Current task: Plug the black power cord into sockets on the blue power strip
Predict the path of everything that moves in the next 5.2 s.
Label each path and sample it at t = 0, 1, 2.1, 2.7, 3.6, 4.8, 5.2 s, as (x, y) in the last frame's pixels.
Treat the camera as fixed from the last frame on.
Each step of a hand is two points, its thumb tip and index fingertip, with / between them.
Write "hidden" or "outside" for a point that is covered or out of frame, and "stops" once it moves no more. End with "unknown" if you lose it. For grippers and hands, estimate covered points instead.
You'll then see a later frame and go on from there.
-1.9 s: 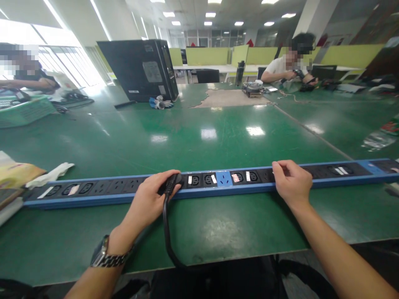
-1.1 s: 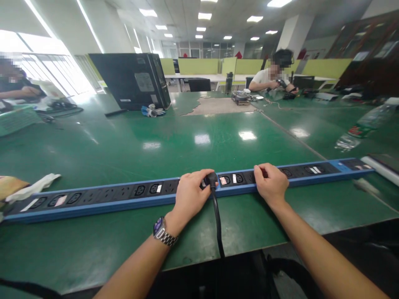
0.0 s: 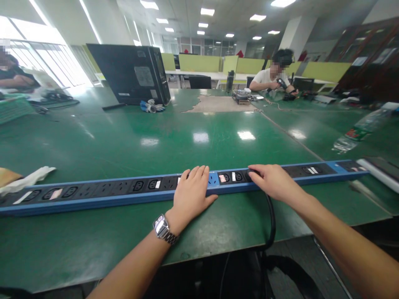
black power cord with plug: (272, 216) (332, 200) (163, 221) (220, 210) (276, 214) (336, 209) (360, 199)
left hand: (215, 194)/(211, 168) (222, 192)/(214, 164) (160, 189)/(176, 180) (210, 181)/(220, 173) (209, 195)/(206, 169) (213, 190)/(205, 168) (214, 189)/(204, 165)
right hand: (251, 171)/(246, 169) (304, 158)/(301, 156) (256, 170)/(254, 177) (255, 168)/(252, 176) (250, 170)/(248, 170) (302, 170)/(301, 165) (318, 143)/(319, 144)

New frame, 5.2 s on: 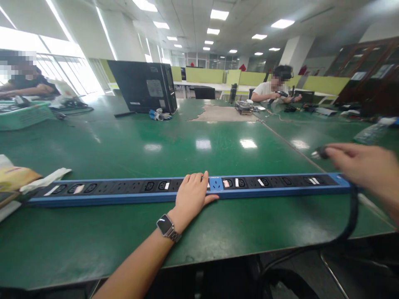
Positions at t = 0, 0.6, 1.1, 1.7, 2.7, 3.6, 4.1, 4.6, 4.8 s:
black power cord with plug: (354, 208) (162, 218) (169, 220) (213, 215) (277, 221) (272, 223) (346, 216) (328, 219) (344, 214)
left hand: (217, 195)/(208, 172) (170, 181)/(170, 171) (178, 191)/(182, 181) (216, 185)/(217, 176) (220, 195)/(217, 176) (220, 195)/(218, 177) (219, 195)/(217, 176) (218, 194)/(216, 176) (236, 196)/(228, 171)
right hand: (314, 154)/(315, 155) (246, 184)/(243, 183) (253, 182)/(252, 182) (252, 181)/(252, 175) (250, 177)/(251, 178) (246, 179)/(252, 182) (299, 167)/(300, 164) (296, 176)/(296, 174) (287, 163)/(285, 164)

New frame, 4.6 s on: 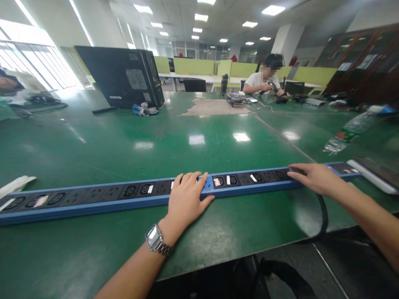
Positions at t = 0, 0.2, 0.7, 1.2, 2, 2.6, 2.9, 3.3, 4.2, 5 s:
black power cord with plug: (324, 213) (344, 211) (160, 224) (155, 231) (223, 219) (290, 213) (275, 216) (269, 220) (330, 211) (191, 222)
left hand: (211, 195)/(208, 175) (229, 197)/(220, 169) (166, 183)/(166, 170) (163, 192)/(164, 180) (218, 182)/(222, 168) (214, 190)/(209, 174) (214, 190)/(209, 177) (215, 190)/(209, 177) (215, 190)/(209, 177) (176, 179)/(175, 164)
right hand: (291, 170)/(291, 168) (283, 158)/(280, 159) (218, 171)/(216, 165) (241, 175)/(240, 173) (235, 174)/(232, 168) (253, 168)/(253, 175) (243, 171)/(247, 178) (243, 172)/(251, 178) (288, 170)/(295, 171) (232, 184)/(225, 175)

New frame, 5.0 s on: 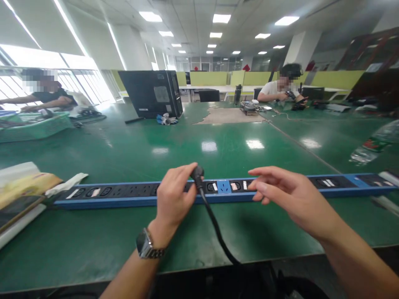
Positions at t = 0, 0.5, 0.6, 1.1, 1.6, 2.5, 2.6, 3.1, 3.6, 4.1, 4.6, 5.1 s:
black power cord with plug: (213, 218) (176, 222) (174, 222) (180, 222) (217, 216) (225, 216) (210, 209) (291, 220) (288, 224) (285, 232) (332, 218) (357, 223)
left hand: (200, 180)/(199, 166) (184, 190)/(186, 180) (184, 190)/(187, 180) (187, 191)/(187, 182) (221, 185)/(220, 175) (225, 179)/(225, 170) (227, 174)/(224, 162) (248, 191)/(241, 166) (235, 197)/(230, 177) stops
right hand: (251, 185)/(244, 178) (263, 182)/(262, 180) (263, 182)/(261, 180) (264, 182)/(262, 179) (265, 181)/(261, 179) (266, 179)/(263, 179) (275, 174)/(268, 175) (267, 176)/(264, 178) (264, 177)/(267, 181) (261, 179)/(265, 182) (301, 167)/(302, 171) (312, 178)/(313, 179)

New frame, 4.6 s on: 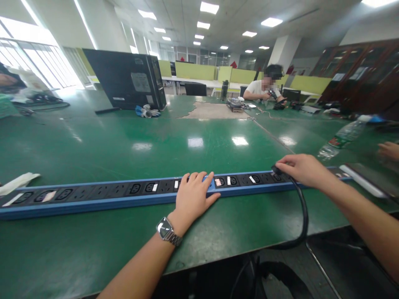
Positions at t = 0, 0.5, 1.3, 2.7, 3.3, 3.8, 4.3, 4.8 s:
black power cord with plug: (305, 208) (324, 210) (149, 221) (207, 221) (215, 220) (264, 211) (265, 212) (325, 202)
left hand: (218, 193)/(215, 174) (219, 193)/(214, 174) (173, 177)/(172, 165) (212, 185)/(213, 175) (208, 187)/(213, 176) (242, 175)/(242, 146) (210, 188)/(204, 175) (210, 187)/(204, 175)
right hand: (280, 162)/(281, 166) (289, 172)/(289, 173) (240, 176)/(239, 167) (242, 181)/(242, 180) (242, 181)/(241, 180) (246, 166)/(244, 164) (247, 171)/(246, 175) (284, 155)/(281, 157)

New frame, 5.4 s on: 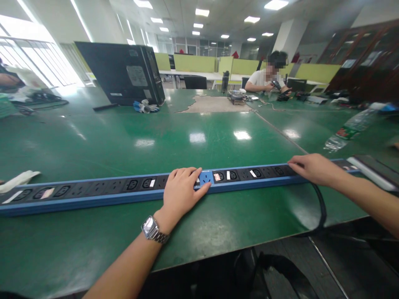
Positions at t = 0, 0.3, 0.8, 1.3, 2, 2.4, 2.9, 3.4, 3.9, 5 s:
black power cord with plug: (322, 204) (264, 223) (147, 223) (212, 213) (219, 208) (250, 208) (270, 207) (268, 215) (266, 212) (322, 201)
left hand: (207, 182)/(202, 170) (235, 192)/(230, 166) (170, 182)/(170, 174) (212, 173)/(209, 171) (221, 171)/(227, 142) (247, 167)/(266, 131) (208, 180)/(206, 171) (207, 191)/(206, 173) stops
right hand: (294, 163)/(292, 165) (242, 173)/(237, 162) (231, 186)/(229, 179) (230, 186)/(228, 177) (209, 180)/(215, 163) (241, 172)/(237, 160) (252, 167)/(247, 169) (246, 169)/(244, 173) (244, 168)/(259, 176) (293, 164)/(308, 175)

